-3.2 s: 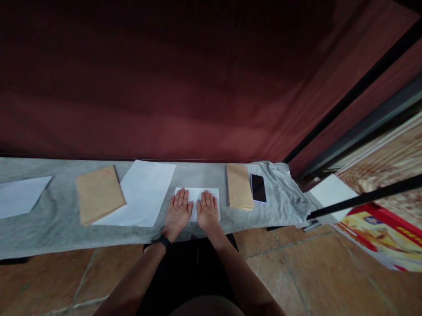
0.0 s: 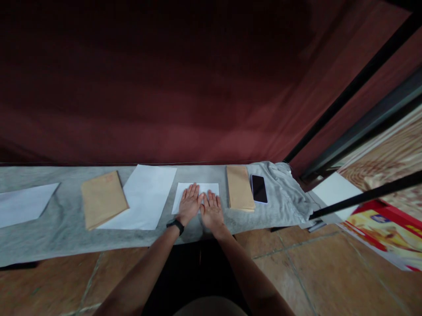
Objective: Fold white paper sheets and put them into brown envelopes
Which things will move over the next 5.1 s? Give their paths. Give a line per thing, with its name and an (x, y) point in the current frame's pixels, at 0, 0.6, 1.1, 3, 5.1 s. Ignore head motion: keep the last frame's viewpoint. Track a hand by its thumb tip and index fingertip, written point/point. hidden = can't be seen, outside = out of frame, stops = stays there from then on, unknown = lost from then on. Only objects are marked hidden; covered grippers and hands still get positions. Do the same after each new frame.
left hand: (201, 197)/(198, 188) (182, 200)/(173, 191) (180, 205)/(178, 206) (181, 198)/(178, 182) unknown
right hand: (202, 206)/(204, 195) (201, 206)/(204, 194) (193, 210)/(195, 199) unknown

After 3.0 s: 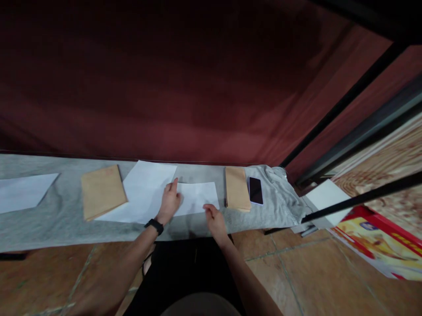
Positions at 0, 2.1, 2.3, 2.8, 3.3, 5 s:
folded white paper sheet: (196, 197) (196, 198) (195, 200) (198, 205) (204, 194) (197, 197)

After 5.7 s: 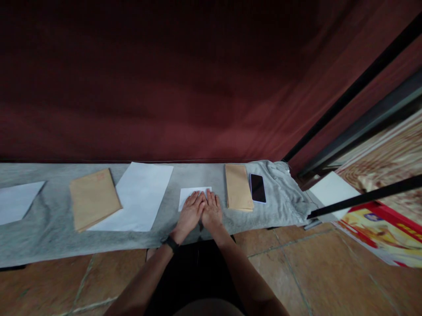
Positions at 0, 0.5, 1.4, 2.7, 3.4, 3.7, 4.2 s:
left hand: (201, 204)/(201, 195) (193, 202)/(191, 190) (200, 201)/(197, 191) (193, 196)/(192, 190) (182, 203)/(182, 184) (190, 203)/(191, 191) (193, 208)/(194, 196)
right hand: (201, 206)/(202, 194) (199, 200)/(201, 191) (204, 216)/(209, 202) (206, 207)/(206, 196) (217, 206)/(218, 197) (201, 211)/(202, 200) (194, 201)/(196, 190)

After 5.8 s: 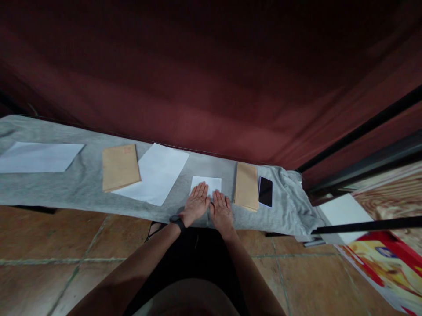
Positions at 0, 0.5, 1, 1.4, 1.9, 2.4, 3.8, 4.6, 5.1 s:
left hand: (207, 198)/(207, 187) (208, 191)/(206, 180) (203, 204)/(206, 192) (204, 204)/(205, 191) (204, 203)/(205, 190) (211, 198)/(211, 189) (206, 192)/(208, 192) (193, 191)/(189, 193) (193, 196)/(194, 186)
right hand: (211, 205)/(213, 194) (212, 205)/(213, 193) (203, 194)/(201, 186) (208, 191)/(212, 180) (214, 196)/(219, 186) (211, 204)/(210, 193) (224, 202)/(226, 191) (214, 193)/(214, 192) (215, 201)/(214, 193)

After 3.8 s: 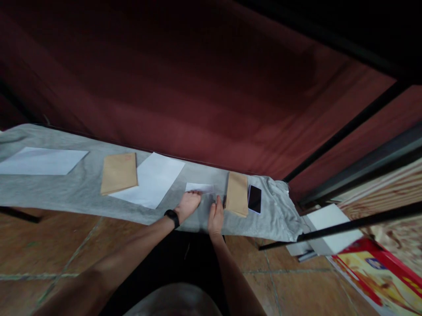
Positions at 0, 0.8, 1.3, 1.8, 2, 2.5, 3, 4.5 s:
left hand: (199, 197)/(201, 197) (187, 195)/(183, 197) (186, 200)/(188, 191) (199, 201)/(198, 191) (195, 200)/(193, 190) (195, 200)/(191, 190) (206, 202)/(207, 193) (194, 202)/(190, 190)
right hand: (215, 206)/(218, 196) (207, 198)/(207, 198) (207, 206)/(207, 199) (208, 206)/(208, 197) (206, 204)/(207, 196) (205, 205)/(208, 196) (206, 206)/(208, 198) (204, 192)/(202, 190)

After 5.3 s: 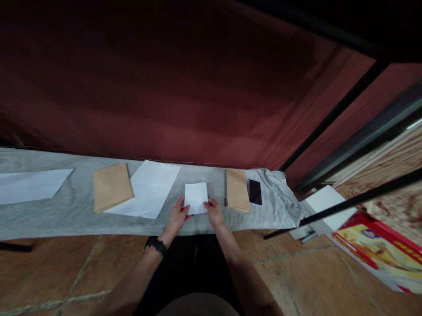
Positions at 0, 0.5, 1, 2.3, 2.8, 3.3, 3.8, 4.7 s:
left hand: (190, 204)/(187, 197) (190, 197)/(188, 194) (188, 196)/(188, 184) (201, 204)/(199, 193) (197, 206)/(196, 196) (197, 208)/(199, 197) (197, 207)/(197, 196) (187, 200)/(190, 199)

